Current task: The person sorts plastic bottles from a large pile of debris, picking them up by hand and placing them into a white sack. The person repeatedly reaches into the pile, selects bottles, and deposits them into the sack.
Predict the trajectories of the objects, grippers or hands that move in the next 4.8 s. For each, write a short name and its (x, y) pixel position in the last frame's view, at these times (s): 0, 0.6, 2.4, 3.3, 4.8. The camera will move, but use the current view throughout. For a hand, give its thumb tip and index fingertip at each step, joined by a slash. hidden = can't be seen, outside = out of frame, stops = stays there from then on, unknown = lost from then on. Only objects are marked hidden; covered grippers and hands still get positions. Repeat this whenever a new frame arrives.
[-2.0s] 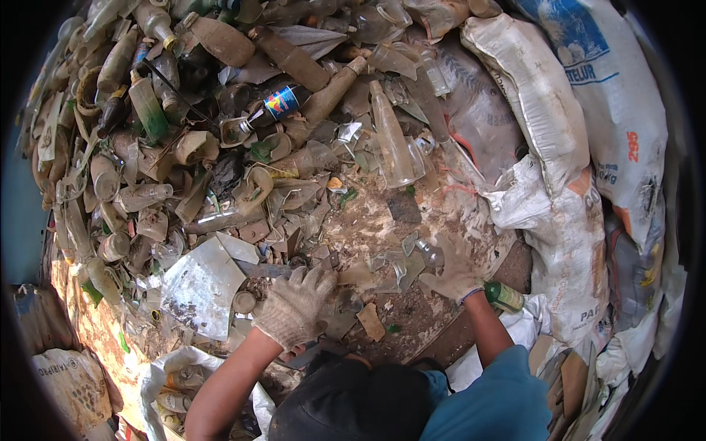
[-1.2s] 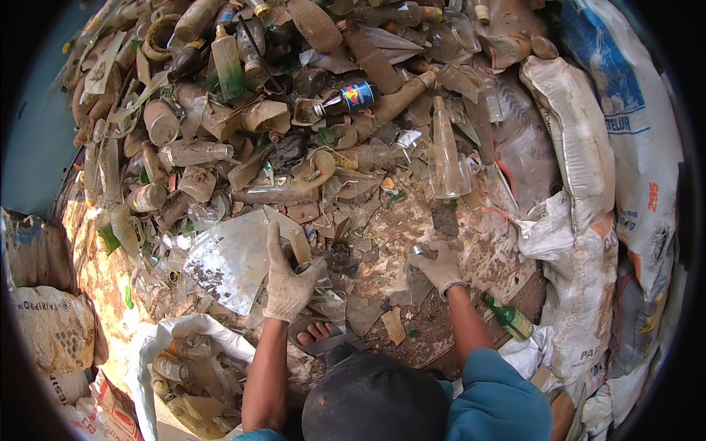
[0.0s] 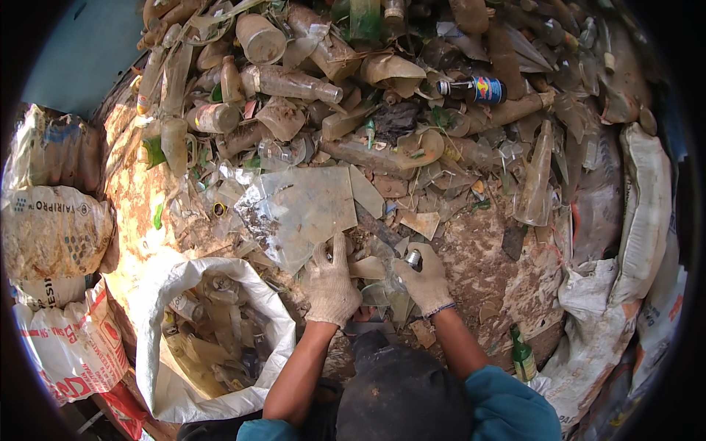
left hand: (349, 282)/(336, 234) (387, 280)/(356, 230) (400, 298)/(396, 255) (441, 303)/(461, 273) (351, 311)/(306, 285)
right hand: (394, 263)/(416, 238) (406, 251)/(418, 224) (398, 260)/(410, 230) (465, 267)/(450, 248) (420, 332)/(440, 300)

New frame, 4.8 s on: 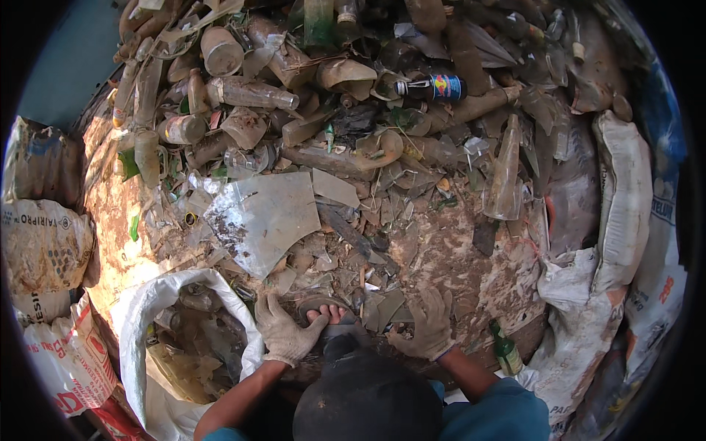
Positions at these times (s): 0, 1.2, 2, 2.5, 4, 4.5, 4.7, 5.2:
large broken glass pane: (265, 217) (265, 217) (265, 217) (265, 217) hidden outside outside hidden
left hand: (321, 314)/(276, 290) (350, 277)/(340, 238) (353, 276)/(365, 262) (327, 364)/(306, 338) unknown
right hand: (393, 333)/(410, 300) (386, 300)/(399, 274) (438, 332)/(470, 293) (390, 262)/(412, 237) (317, 235)/(312, 199) (179, 235)/(163, 218) (183, 195)/(176, 183) (188, 202)/(183, 194)

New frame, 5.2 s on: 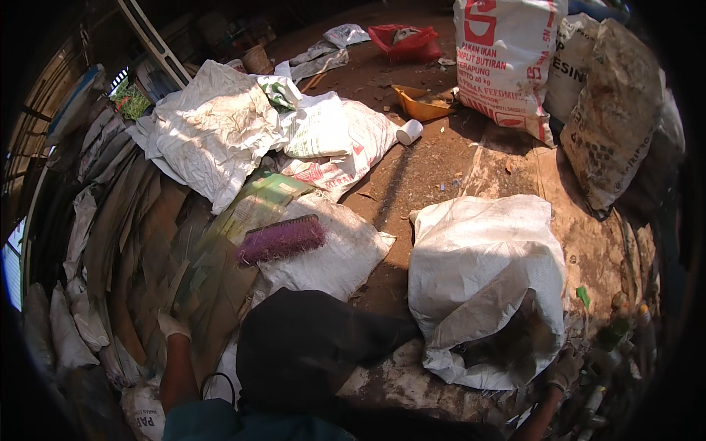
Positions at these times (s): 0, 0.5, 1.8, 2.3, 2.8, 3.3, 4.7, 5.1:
handful of glass shards: hidden hidden outside outside outside outside outside (493, 391)
left hand: (156, 310)/(160, 303) (202, 218)/(200, 221) (501, 407)/(527, 374) (496, 440)/(517, 414) outside/(502, 431) outside/(507, 434) outside (499, 409)/(525, 381)
right hand: (556, 354)/(563, 352) (520, 377)/(524, 376) outside outside outside outside outside (504, 395)/(507, 385)

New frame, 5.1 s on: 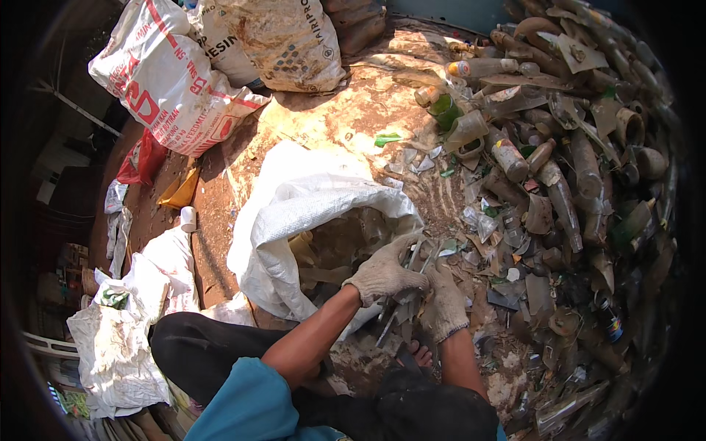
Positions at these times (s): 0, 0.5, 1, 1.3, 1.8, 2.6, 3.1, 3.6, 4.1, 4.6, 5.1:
white woven sack with rolled rim: (320, 234) (310, 240) (316, 236) (243, 198) (327, 234) (355, 255) (361, 258) stops
left hand: (424, 285)/(419, 241) (290, 208)/(282, 199) (324, 322)/(316, 309) (191, 281)/(185, 274) (309, 337)/(314, 323) (359, 179)/(364, 167) (347, 202)/(339, 131) (363, 226)/(407, 158) (497, 230)/(510, 217) (469, 269)/(497, 217) (483, 306)/(487, 264)
right hand: (425, 267)/(423, 256) (336, 225)/(344, 209) (363, 259)/(379, 259) (278, 208)/(290, 211) (395, 256)/(401, 243) (448, 275)/(456, 270) (372, 318)/(384, 280) (403, 356)/(407, 327) (557, 364)/(578, 367) (552, 345)/(570, 356) (545, 349)/(556, 359)

